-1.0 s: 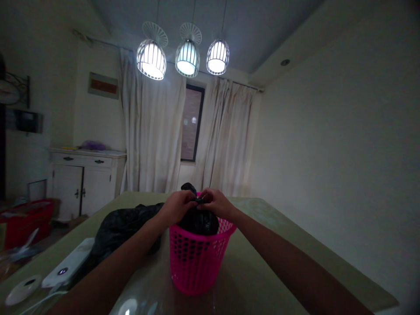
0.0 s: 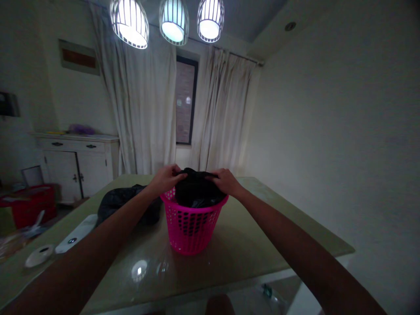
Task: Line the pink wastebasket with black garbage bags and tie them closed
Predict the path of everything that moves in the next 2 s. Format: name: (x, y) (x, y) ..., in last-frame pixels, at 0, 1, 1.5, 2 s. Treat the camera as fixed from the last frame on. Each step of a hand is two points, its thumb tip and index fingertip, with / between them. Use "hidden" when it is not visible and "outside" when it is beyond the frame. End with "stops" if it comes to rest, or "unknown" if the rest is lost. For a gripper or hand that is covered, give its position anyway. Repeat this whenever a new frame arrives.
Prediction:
black garbage bag: (197, 189) (194, 185) (192, 203) (191, 195)
left hand: (188, 174)/(181, 177) (152, 172)/(155, 163) (149, 198)/(145, 202) (170, 184)/(166, 185)
right hand: (205, 178)/(206, 182) (242, 172)/(251, 166) (246, 201)/(236, 198) (211, 189)/(207, 191)

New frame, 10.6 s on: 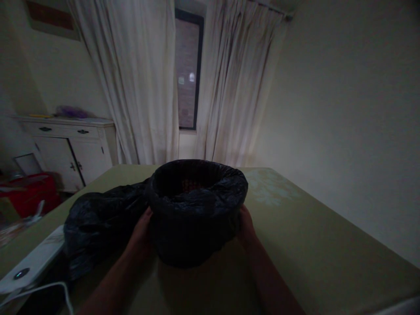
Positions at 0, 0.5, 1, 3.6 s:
black garbage bag: (197, 210) (194, 213) (191, 206) (281, 24)

